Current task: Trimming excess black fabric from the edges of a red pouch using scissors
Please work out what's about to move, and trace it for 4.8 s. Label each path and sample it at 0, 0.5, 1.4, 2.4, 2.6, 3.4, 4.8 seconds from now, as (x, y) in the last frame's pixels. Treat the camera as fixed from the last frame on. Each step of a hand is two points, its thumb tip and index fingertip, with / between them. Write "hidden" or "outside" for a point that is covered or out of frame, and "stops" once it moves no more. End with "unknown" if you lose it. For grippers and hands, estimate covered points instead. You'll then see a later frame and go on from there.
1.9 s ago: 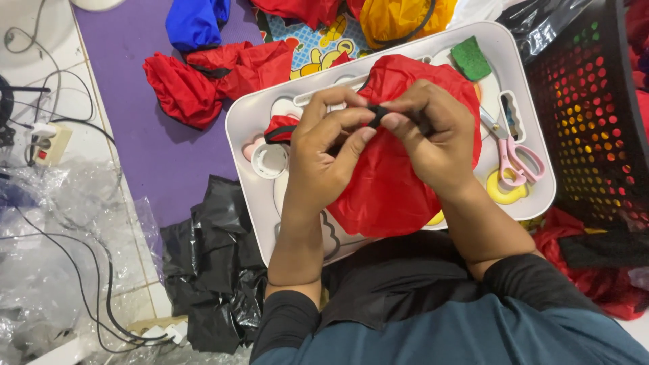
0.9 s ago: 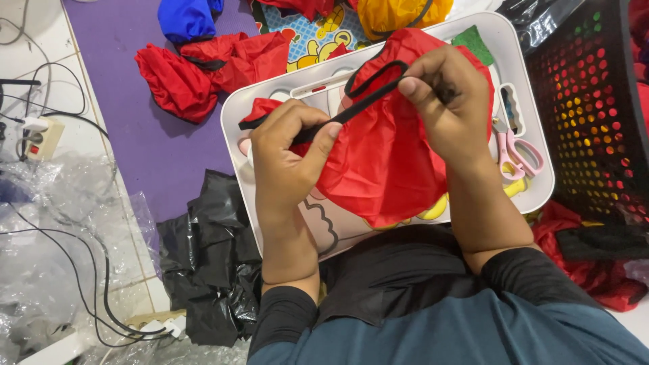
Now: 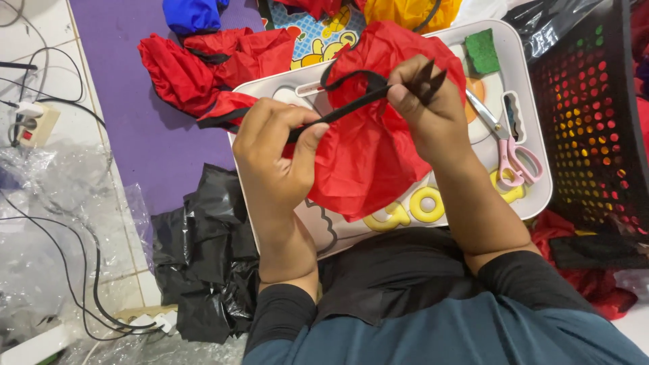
red pouch with black trim: (370, 132) (381, 125) (339, 82) (362, 58) (349, 67) (367, 74) (360, 75)
black thread snips: (426, 83) (422, 85) (435, 25) (405, 54) (383, 81) (439, 47) (433, 24)
left hand: (326, 126)/(317, 123) (321, 119)/(322, 103) (291, 91)/(289, 83) (272, 79)/(251, 55) (234, 111)/(214, 85) (315, 62)/(307, 65) (317, 84)/(308, 62)
right hand: (394, 89)/(393, 88) (398, 78)/(385, 61) (384, 35)/(393, 0) (370, 63)/(366, 40) (356, 84)/(350, 71) (411, 51)/(405, 52) (417, 30)/(405, 29)

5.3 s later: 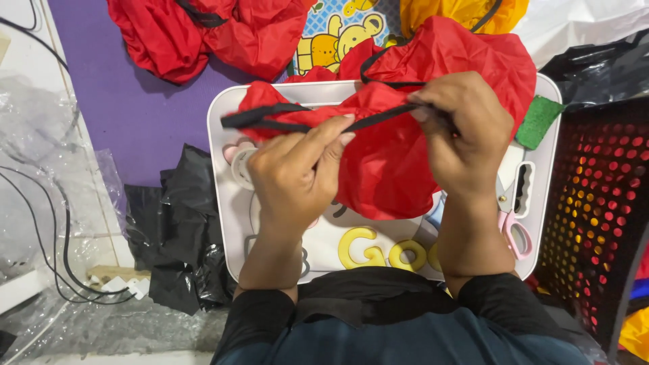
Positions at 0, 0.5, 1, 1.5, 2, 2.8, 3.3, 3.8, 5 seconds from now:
red pouch with black trim: (390, 137) (412, 143) (421, 134) (421, 137) (369, 175) (386, 155) (390, 163) (393, 167) (400, 198)
black thread snips: (446, 122) (481, 86) (529, 74) (508, 76) (464, 97) hidden hidden hidden (546, 91)
left hand: (343, 132)/(345, 116) (340, 135)/(336, 135) (320, 147)/(328, 136) (312, 178)/(310, 165) (269, 276)/(271, 251) (188, 292)/(169, 300) unknown
right hand: (414, 108)/(416, 96) (460, 95)/(451, 97) (502, 76)/(494, 76) (484, 78)/(472, 82) (448, 84)/(451, 66) (460, 332)/(414, 355) unknown

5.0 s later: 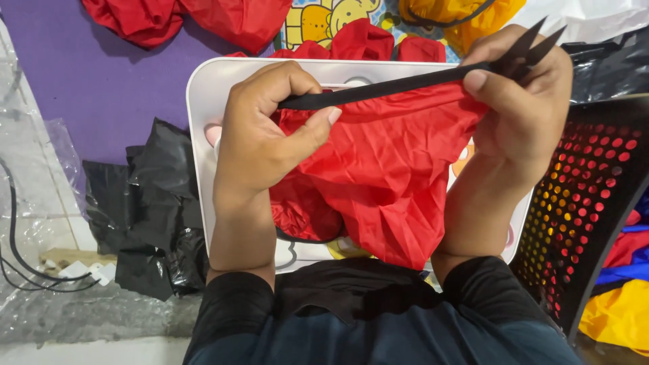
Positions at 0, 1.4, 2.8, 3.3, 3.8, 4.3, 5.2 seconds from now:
red pouch with black trim: (375, 162) (365, 147) (392, 137) (384, 145) (377, 142) (390, 135) (378, 109)
black thread snips: (522, 56) (532, 52) (503, 86) (507, 87) (489, 85) (527, 104) (520, 93)
left hand: (328, 118)/(315, 111) (299, 107)/(307, 102) (363, 91)/(360, 86) (358, 89)/(355, 86) (349, 90)/(348, 80) (350, 95)/(349, 80) (368, 86)/(362, 71)
right hand: (478, 85)/(481, 61) (484, 65)/(485, 48) (456, 85)/(458, 76) (465, 84)/(468, 76) (439, 94)/(441, 71) (459, 83)/(478, 78) (475, 85)/(509, 65)

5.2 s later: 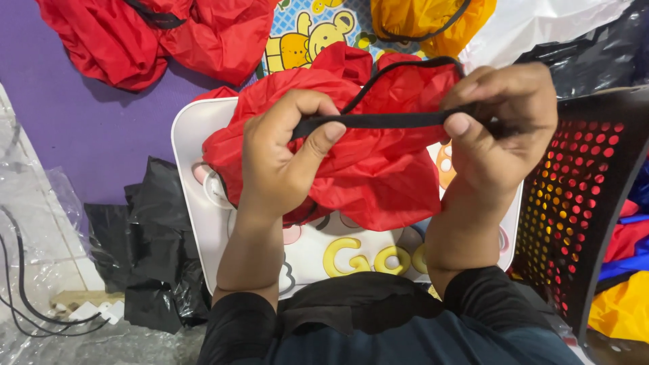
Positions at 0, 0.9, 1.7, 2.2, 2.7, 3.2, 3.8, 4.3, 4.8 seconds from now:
red pouch with black trim: (355, 152) (363, 147) (362, 143) (350, 157) (353, 153) (346, 150) (340, 145) (320, 131) (331, 131)
black thread snips: (497, 127) (472, 108) (487, 111) (528, 100) (516, 103) (518, 104) (505, 99) (440, 161) (533, 103)
left hand: (341, 132)/(334, 118) (355, 140)/(349, 129) (334, 127)/(338, 136) (333, 140)/(336, 148) (329, 146)/(327, 148) (310, 137)/(307, 143) (339, 153)/(347, 150) (364, 157)/(374, 150) (320, 141)/(316, 145)
right hand: (451, 119)/(483, 99) (441, 101)/(447, 85) (446, 114)/(443, 110) (489, 99)/(484, 102) (482, 113)/(472, 118) (483, 109)/(475, 110) (450, 97)/(451, 94) (383, 148)/(388, 138) (482, 98)/(478, 100)

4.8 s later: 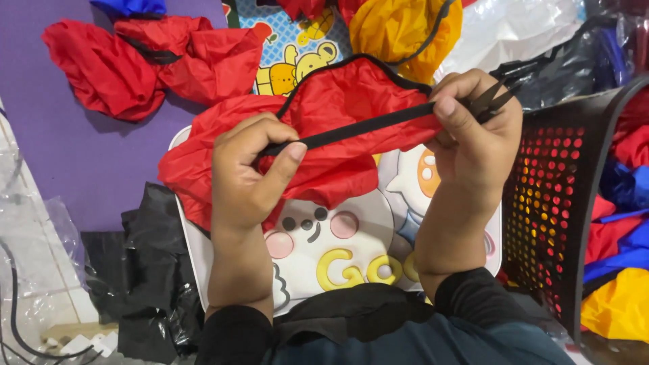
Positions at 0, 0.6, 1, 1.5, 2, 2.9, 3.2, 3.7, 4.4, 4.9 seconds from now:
red pouch with black trim: (314, 137) (314, 145) (320, 132) (330, 113) (323, 140) (316, 151) (316, 155) (301, 146) (278, 137) (286, 137)
black thread snips: (487, 103) (537, 99) (500, 134) (522, 147) (556, 92) (458, 84) (424, 90) (377, 146) (350, 144) (375, 129)
left hand: (304, 145)/(302, 149) (293, 164)/(309, 144) (285, 149)/(284, 143) (273, 143)/(268, 159) (313, 176)/(308, 157) (306, 170)/(285, 159) (312, 170)/(297, 153) (313, 158)/(312, 150) (327, 163)/(314, 156) (311, 159)/(308, 137)
right hand: (443, 102)/(441, 104) (497, 91)/(498, 90) (446, 135)/(458, 119) (466, 103)/(489, 129) (531, 88)/(538, 72) (424, 81)/(431, 74) (398, 90)/(406, 66) (373, 153)/(379, 125) (355, 145)/(354, 131) (368, 138)/(378, 113)

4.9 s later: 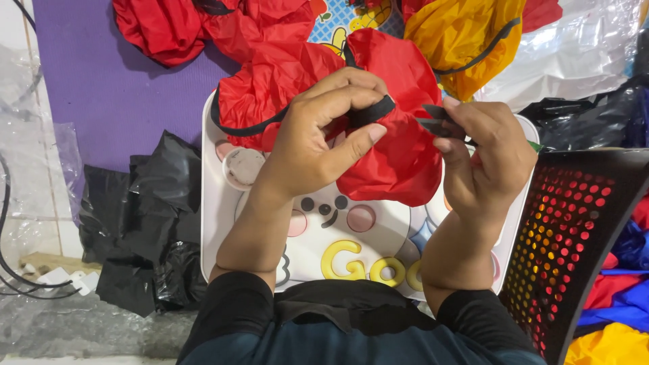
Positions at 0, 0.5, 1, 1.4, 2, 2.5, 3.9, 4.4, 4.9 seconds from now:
red pouch with black trim: (360, 106) (355, 111) (352, 111) (352, 109) (346, 109) (348, 109) (366, 111) (375, 87) (393, 98)
black thread snips: (442, 122) (407, 126) (411, 128) (422, 130) (412, 132) (425, 131) (441, 135) (417, 173) (418, 178)
left hand: (378, 134)/(383, 112) (371, 132)/(385, 119) (370, 139)/(387, 119) (370, 139)/(385, 123) (371, 139)/(386, 122) (371, 141)/(387, 125) (376, 154)/(398, 140) (397, 123)/(406, 120) (402, 135)/(390, 129)
right hand: (431, 129)/(451, 106) (409, 138)/(421, 113) (407, 137)/(419, 115) (414, 140)/(428, 119) (412, 141)/(423, 120) (415, 141)/(428, 119) (411, 148)/(426, 116) (416, 128)/(435, 138) (425, 137)/(447, 153)

